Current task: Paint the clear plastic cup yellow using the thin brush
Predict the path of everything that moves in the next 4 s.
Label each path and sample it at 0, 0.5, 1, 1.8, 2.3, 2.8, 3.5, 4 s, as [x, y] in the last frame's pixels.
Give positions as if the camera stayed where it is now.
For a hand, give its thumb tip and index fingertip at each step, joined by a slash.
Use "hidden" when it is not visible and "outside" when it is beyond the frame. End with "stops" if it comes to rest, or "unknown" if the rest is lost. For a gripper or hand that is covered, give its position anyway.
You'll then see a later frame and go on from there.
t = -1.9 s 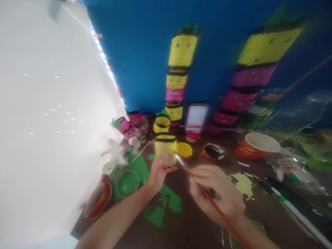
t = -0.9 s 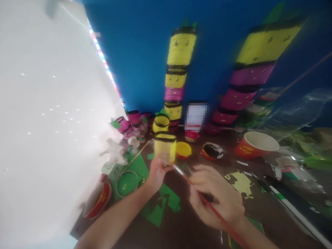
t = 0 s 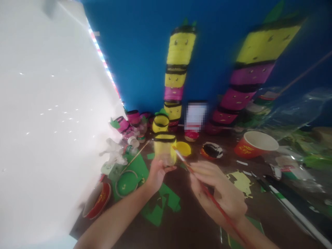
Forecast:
thin red paintbrush: [209, 194] [209, 194] [212, 195] [211, 202] [210, 197] [208, 198] [208, 204] [209, 206]
left hand: [162, 160]/[166, 154] [162, 160]/[166, 153] [161, 158]/[165, 154] [160, 156]/[165, 156] [160, 155]/[165, 156] [159, 155]/[166, 155] [159, 155]/[165, 154] [157, 153]/[163, 153]
right hand: [193, 176]/[192, 175] [195, 175]/[194, 176] [195, 175]/[194, 177] [194, 178]/[194, 187] [193, 177]/[193, 183] [192, 177]/[191, 182] [192, 179]/[193, 189] [190, 180]/[191, 191]

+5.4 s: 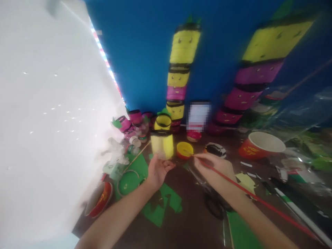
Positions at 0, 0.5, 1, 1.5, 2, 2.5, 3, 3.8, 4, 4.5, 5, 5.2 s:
thin red paintbrush: [241, 188] [244, 182] [249, 170] [239, 182] [239, 178] [233, 171] [240, 169] [216, 197] [219, 198] [222, 198] [221, 198] [217, 197]
right hand: [196, 158]/[193, 158] [194, 154]/[192, 156] [197, 152]/[195, 154] [193, 153]/[190, 152] [193, 153]/[191, 155] [193, 155]/[192, 158] [195, 153]/[194, 157] [191, 172]/[185, 173] [194, 175]/[186, 177] [196, 174]/[186, 174] [194, 175]/[186, 177] [194, 174]/[185, 173]

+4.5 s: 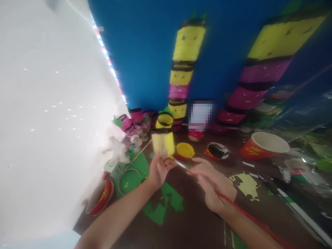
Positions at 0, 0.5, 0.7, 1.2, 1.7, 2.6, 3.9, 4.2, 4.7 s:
thin red paintbrush: [226, 199] [225, 198] [221, 197] [212, 200] [199, 201] [201, 205] [204, 205] stops
left hand: [158, 150]/[167, 151] [157, 150]/[166, 149] [157, 150]/[167, 149] [156, 150]/[169, 154] [156, 151]/[166, 160] [156, 151]/[169, 155] stops
right hand: [199, 173]/[190, 174] [197, 175]/[189, 177] [197, 173]/[188, 173] [195, 178]/[186, 172] [187, 182]/[177, 176] [188, 186]/[178, 181] [191, 183]/[182, 177] [192, 186]/[183, 182] [191, 185]/[181, 181]

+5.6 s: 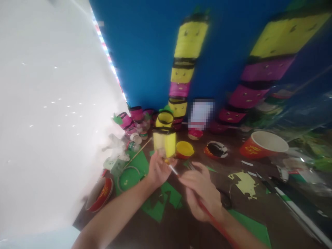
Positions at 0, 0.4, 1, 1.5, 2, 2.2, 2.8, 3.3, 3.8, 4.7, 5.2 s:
thin red paintbrush: [202, 205] [200, 203] [201, 204] [201, 201] [201, 202] [200, 203] [198, 200] [200, 201] [201, 202] [201, 197] [203, 199]
right hand: [189, 184]/[180, 182] [186, 181]/[178, 178] [187, 183]/[179, 180] [188, 181]/[179, 176] [187, 181]/[179, 177] [187, 183]/[179, 180] [182, 177]/[178, 176] [183, 179]/[178, 178] [185, 180]/[179, 179] [187, 175]/[182, 174] [189, 176]/[182, 174]

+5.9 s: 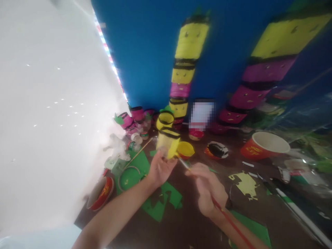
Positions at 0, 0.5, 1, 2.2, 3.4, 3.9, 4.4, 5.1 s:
clear plastic cup with black rim, partly painted yellow: [168, 143] [153, 156] hidden [169, 149] stops
thin red paintbrush: [214, 201] [254, 206] [260, 217] [252, 202] [226, 164] [243, 152] [205, 191] [200, 194]
left hand: [160, 149]/[166, 148] [163, 155]/[166, 164] unknown
right hand: [198, 178]/[190, 175] [223, 166]/[215, 163] [216, 167]/[208, 165] [216, 161]/[210, 159] [193, 154]/[189, 153] [198, 151]/[195, 153] [189, 167]/[183, 161] [187, 166]/[184, 162]

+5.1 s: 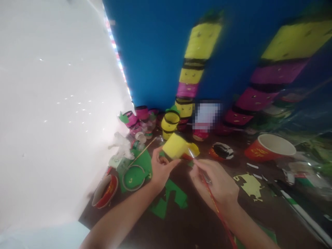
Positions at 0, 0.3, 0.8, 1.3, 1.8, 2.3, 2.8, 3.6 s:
thin red paintbrush: [211, 194] [210, 195] [216, 190] [217, 193] [213, 191] [216, 193] [217, 193] [219, 193]

